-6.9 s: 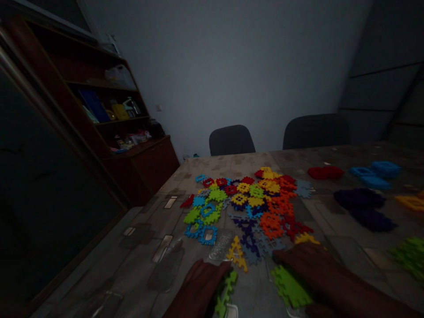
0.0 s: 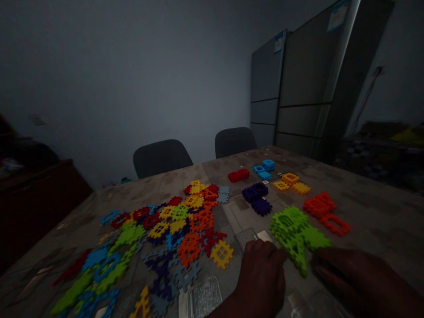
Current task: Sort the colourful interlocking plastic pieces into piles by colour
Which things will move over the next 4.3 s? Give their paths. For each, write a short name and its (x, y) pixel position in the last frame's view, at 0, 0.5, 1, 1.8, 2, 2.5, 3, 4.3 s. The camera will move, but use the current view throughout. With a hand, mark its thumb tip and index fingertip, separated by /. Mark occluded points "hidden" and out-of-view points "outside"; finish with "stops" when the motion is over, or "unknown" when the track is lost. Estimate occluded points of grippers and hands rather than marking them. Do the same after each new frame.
right hand: (316, 269)/(320, 284) (317, 250)/(313, 249) unknown

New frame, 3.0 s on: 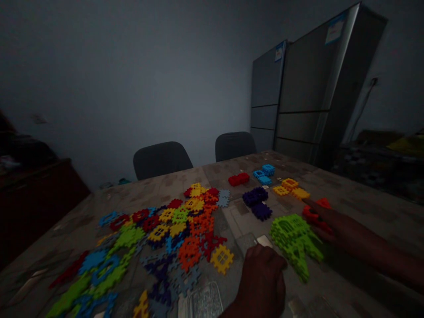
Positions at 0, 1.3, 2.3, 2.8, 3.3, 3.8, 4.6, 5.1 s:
left hand: (276, 279)/(287, 271) (278, 282)/(288, 275) (289, 292)/(293, 281) (288, 289)/(293, 279) (271, 257)/(281, 251) (268, 257)/(278, 250) (271, 261)/(281, 253) (275, 264)/(285, 250)
right hand: (309, 227)/(297, 204) (309, 250)/(300, 218) (318, 255)/(307, 220) (320, 248)/(305, 217) (298, 230)/(293, 236) (305, 217)/(289, 206) (304, 227)/(280, 208) (294, 230)/(272, 211)

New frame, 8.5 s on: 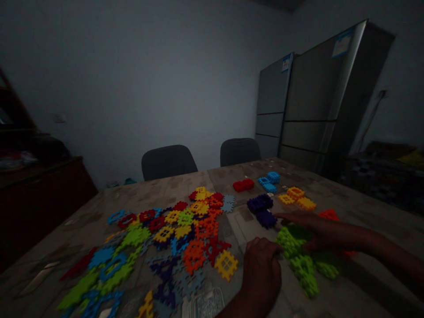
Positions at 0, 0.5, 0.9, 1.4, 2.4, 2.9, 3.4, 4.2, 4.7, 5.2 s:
left hand: (270, 263)/(283, 256) (271, 264)/(283, 255) (268, 261)/(281, 253) (269, 264)/(281, 256) (271, 269)/(284, 259) (239, 288)/(255, 281) (122, 271)/(135, 262) (156, 287)/(168, 262) (157, 293)/(174, 279) (137, 279)/(152, 263)
right hand: (304, 251)/(273, 216) (302, 251)/(271, 218) (305, 254)/(271, 219) (314, 248)/(275, 215) (309, 230)/(287, 210) (278, 233)/(259, 219) outside (218, 255)/(210, 254) (218, 265)/(208, 253) (216, 264)/(206, 256)

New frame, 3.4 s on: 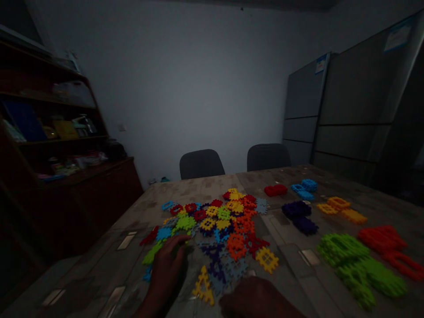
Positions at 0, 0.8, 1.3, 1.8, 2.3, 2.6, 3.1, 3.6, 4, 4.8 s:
orange square piece: (237, 246) (237, 246) (237, 246) (237, 246) (233, 253) (231, 255) (234, 257) (235, 259) (234, 261) (228, 279)
orange square lattice piece: hidden hidden hidden (240, 237) (239, 238) (238, 239) (236, 241) (256, 270) (255, 269) (259, 258)
left hand: (183, 244)/(189, 241) (206, 264)/(213, 247) (208, 269)/(219, 262) (192, 254)/(201, 245) (205, 278)/(216, 266) (207, 285)/(218, 276) (208, 282)/(217, 274) (230, 278)/(228, 247) (237, 274)/(234, 240) (222, 286)/(231, 264)
right hand: outside (259, 248)/(250, 247) (258, 257)/(246, 246) (256, 256)/(245, 248) (251, 257)/(239, 242) (235, 253)/(227, 242) (236, 251)/(229, 222) (264, 284)/(248, 241) (263, 284)/(243, 249) (260, 266)/(250, 233)

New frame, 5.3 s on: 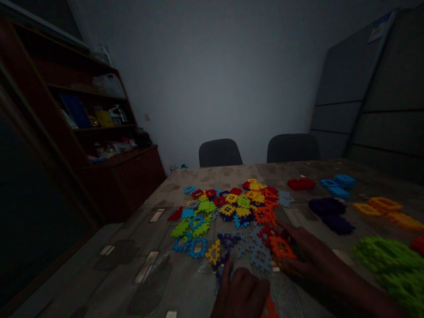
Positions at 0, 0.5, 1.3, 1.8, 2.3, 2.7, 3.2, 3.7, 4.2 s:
orange square piece: (268, 308) (256, 299) hidden hidden hidden hidden hidden hidden hidden
orange square lattice piece: (282, 250) (255, 291) (256, 297) (249, 287) (251, 290) (250, 290) (246, 286) stops
orange interlocking piece: (265, 216) (265, 216) (265, 216) (263, 213) (279, 230) (273, 223) (258, 214) (258, 215) (258, 220)
left hand: (266, 310)/(270, 288) (229, 258)/(237, 243) outside/(257, 271) (253, 304)/(252, 264) (253, 304)/(254, 268) (250, 305)/(253, 266) (229, 269)/(238, 245) (225, 266)/(236, 244) (226, 265)/(235, 243)
right hand: (281, 256)/(272, 223) (266, 317)/(244, 258) (283, 249)/(271, 230) (268, 223)/(261, 210) (289, 236)/(280, 233) (273, 231)/(267, 223) (257, 223)/(260, 220) (258, 221)/(257, 210) (257, 229)/(252, 216)

